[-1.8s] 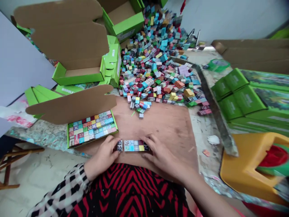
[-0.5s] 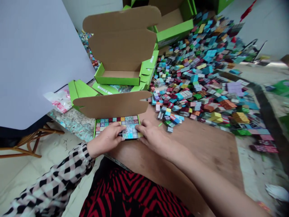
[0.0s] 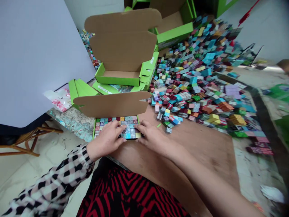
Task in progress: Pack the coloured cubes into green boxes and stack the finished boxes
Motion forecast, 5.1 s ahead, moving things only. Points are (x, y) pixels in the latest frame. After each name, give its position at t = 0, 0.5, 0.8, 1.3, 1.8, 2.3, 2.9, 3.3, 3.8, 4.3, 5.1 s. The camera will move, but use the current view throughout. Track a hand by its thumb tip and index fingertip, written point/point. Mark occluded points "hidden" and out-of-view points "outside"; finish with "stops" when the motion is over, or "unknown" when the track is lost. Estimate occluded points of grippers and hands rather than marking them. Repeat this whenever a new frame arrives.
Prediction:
green Module World box: (116, 125) (116, 125) (116, 125) (116, 125) (116, 125) (116, 125) (116, 125) (117, 126) (134, 133) (138, 136) (137, 139)
black patterned cube pair: hidden (145, 132) (161, 146) hidden hidden hidden hidden hidden (185, 150) stops
left hand: (125, 139)/(128, 127) (137, 137)/(137, 130) (138, 137)/(137, 131) (137, 135)/(136, 131) (136, 135)/(135, 131) (136, 135)/(134, 131) (133, 145)/(136, 129) (102, 130)/(94, 117) (119, 137)/(110, 122) (121, 139)/(114, 123) (115, 130)/(112, 121)
right hand: (139, 138)/(134, 129) (149, 136)/(139, 127) (161, 147)/(155, 142) (143, 142)/(137, 125) (140, 139)/(137, 125) (139, 139)/(138, 124) (137, 141)/(136, 127) (138, 140)/(139, 127) (163, 145)/(162, 135) (156, 149)/(158, 141) (159, 138)/(158, 135)

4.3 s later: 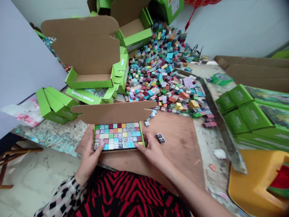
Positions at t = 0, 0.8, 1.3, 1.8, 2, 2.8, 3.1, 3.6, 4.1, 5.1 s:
green Module World box: (119, 134) (118, 138) (120, 138) (121, 137) (121, 137) (123, 140) (123, 142) (124, 144) (126, 143) (123, 144)
left hand: (103, 142)/(94, 128) (95, 134)/(92, 126) (91, 128)/(92, 126) (89, 128)/(89, 125) (90, 127)/(83, 121) (97, 137)/(97, 130) (97, 140)/(99, 135) (98, 142)/(98, 133) (107, 165)/(100, 136) (98, 141)/(101, 136)
right hand: (136, 143)/(137, 135) (138, 133)/(138, 129) (138, 136)/(144, 126) unknown

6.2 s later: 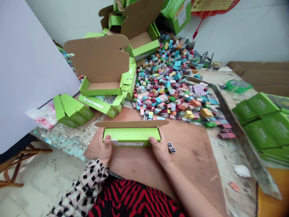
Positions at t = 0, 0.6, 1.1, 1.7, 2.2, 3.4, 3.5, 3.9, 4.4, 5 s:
green Module World box: (131, 134) (132, 139) (131, 141) (132, 141) (132, 142) (130, 140) (130, 140) (128, 141) (140, 145) (142, 148)
right hand: (148, 136)/(150, 128) (169, 130)/(163, 125) (164, 139)/(161, 131) (163, 144)/(160, 137) (160, 152)/(160, 138) (145, 154)/(142, 131) (139, 150)/(135, 130) (138, 148)/(135, 132) (158, 156)/(169, 127) (168, 165)/(177, 143)

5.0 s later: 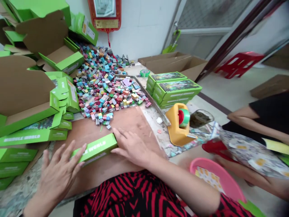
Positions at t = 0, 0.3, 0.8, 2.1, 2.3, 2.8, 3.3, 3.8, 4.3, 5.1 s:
green Module World box: (94, 150) (91, 152) (89, 153) (88, 152) (89, 151) (91, 150) (89, 166) (91, 166) (98, 142) (147, 112)
left hand: (80, 159)/(85, 145) (81, 164)/(85, 150) (81, 163)/(84, 151) (84, 164)/(88, 154) (91, 159)/(89, 149) (93, 154)/(91, 142) (88, 171)/(95, 160) (70, 187)/(64, 174) (73, 169)/(68, 157) (127, 119)/(116, 108)
right hand: (115, 149)/(116, 129) (199, 126)/(194, 131) (199, 134)/(196, 137) (87, 161)/(92, 169) (88, 161)/(94, 169) (104, 163)/(104, 169) (121, 156)/(112, 145) (122, 156)/(118, 148) (123, 139)/(122, 122) (169, 111)/(168, 103)

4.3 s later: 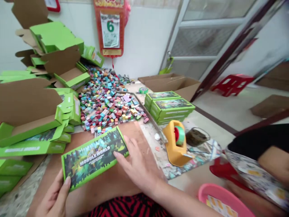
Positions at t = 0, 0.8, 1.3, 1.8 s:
green Module World box: (95, 157) (142, 129) (168, 92) (168, 92)
left hand: (67, 185)/(63, 172) (123, 136)/(115, 124) (153, 93)/(154, 88) (157, 93)/(151, 92)
right hand: (118, 155)/(119, 138) (162, 130)/(162, 121) (180, 87)/(183, 86) (184, 88)/(186, 89)

